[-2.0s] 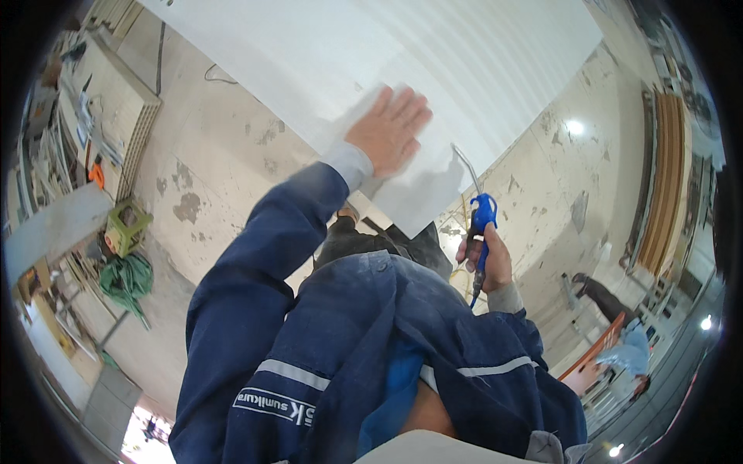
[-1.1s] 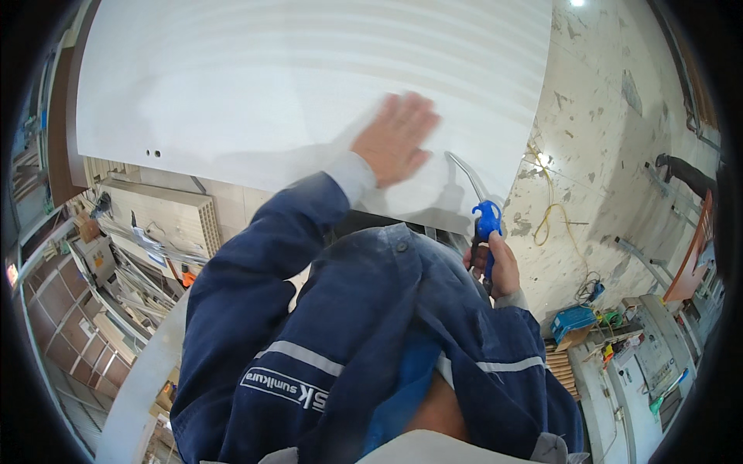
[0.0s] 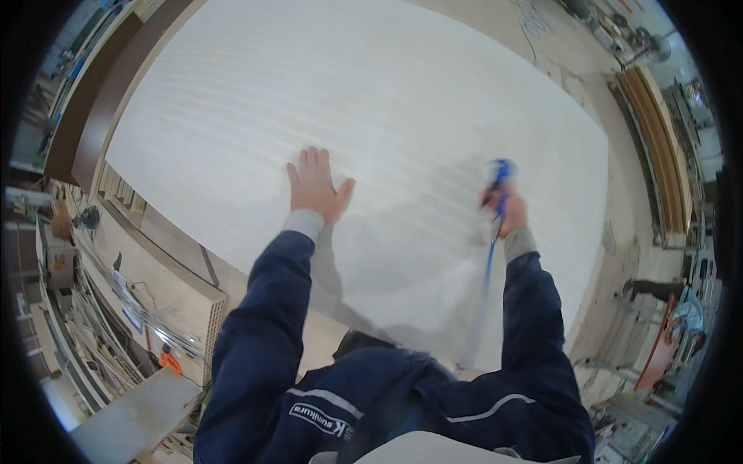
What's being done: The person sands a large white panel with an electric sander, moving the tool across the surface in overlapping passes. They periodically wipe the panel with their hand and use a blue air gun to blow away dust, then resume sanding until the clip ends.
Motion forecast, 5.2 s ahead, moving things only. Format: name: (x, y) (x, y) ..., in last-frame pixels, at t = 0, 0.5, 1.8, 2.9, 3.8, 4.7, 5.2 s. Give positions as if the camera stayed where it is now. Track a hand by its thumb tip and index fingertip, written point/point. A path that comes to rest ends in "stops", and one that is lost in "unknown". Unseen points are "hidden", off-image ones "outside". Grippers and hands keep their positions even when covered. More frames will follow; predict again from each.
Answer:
blue air blow gun with hose: (502, 176) (448, 238) (359, 99) (242, 57) (209, 94) (192, 81) (272, 109)
left hand: (348, 182)/(321, 151) (345, 187)/(323, 160) (229, 91)/(225, 73) (200, 130)/(199, 104) (186, 79)/(187, 62) (201, 21)/(197, 16) (203, 72)/(210, 49)
right hand: (505, 179)/(495, 191) (455, 243)/(437, 254) (366, 91)/(348, 95) (243, 55)/(245, 71) (207, 93)/(206, 113) (192, 75)/(193, 83) (271, 111)/(260, 121)

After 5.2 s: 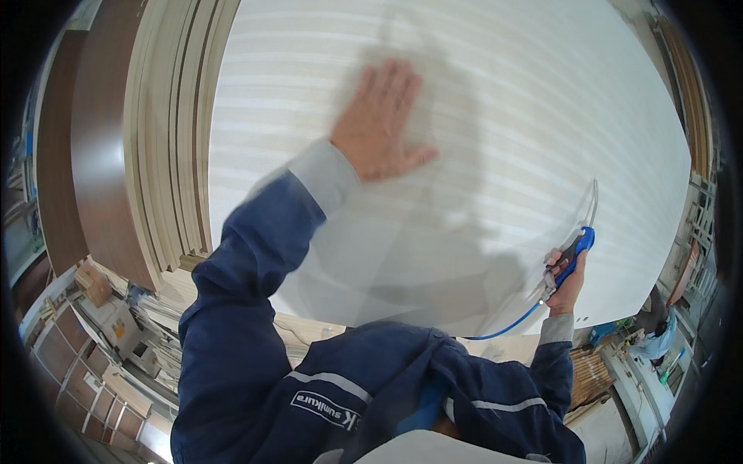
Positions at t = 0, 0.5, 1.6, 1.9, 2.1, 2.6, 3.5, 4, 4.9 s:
left hand: (432, 148)/(414, 75) (353, 118)/(320, 58) (385, 192)/(353, 128) (388, 230)/(354, 164) (390, 208)/(356, 145) (294, 27)/(242, 13) (419, 7)/outside (545, 89)/(530, 32) (281, 100)/(234, 75)
right hand: (585, 251)/(565, 252) (582, 241)/(560, 245) (581, 239)/(557, 242) (580, 241)/(557, 245) (580, 241)/(558, 246) (579, 243)/(557, 248) (576, 246)/(554, 252) (573, 245)/(549, 252) (576, 244)/(558, 254)

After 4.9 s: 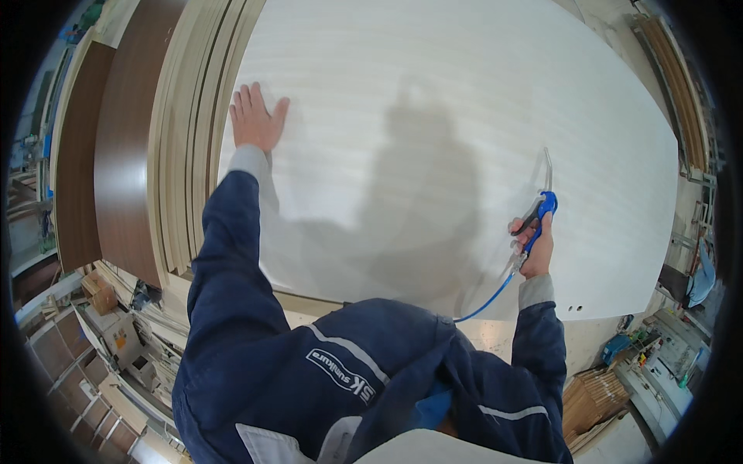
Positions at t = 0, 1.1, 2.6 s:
blue air blow gun with hose: (546, 206) (626, 258) (580, 281)
right hand: (550, 212)/(534, 226) (618, 259)/(629, 258) (450, 291)/(457, 282)

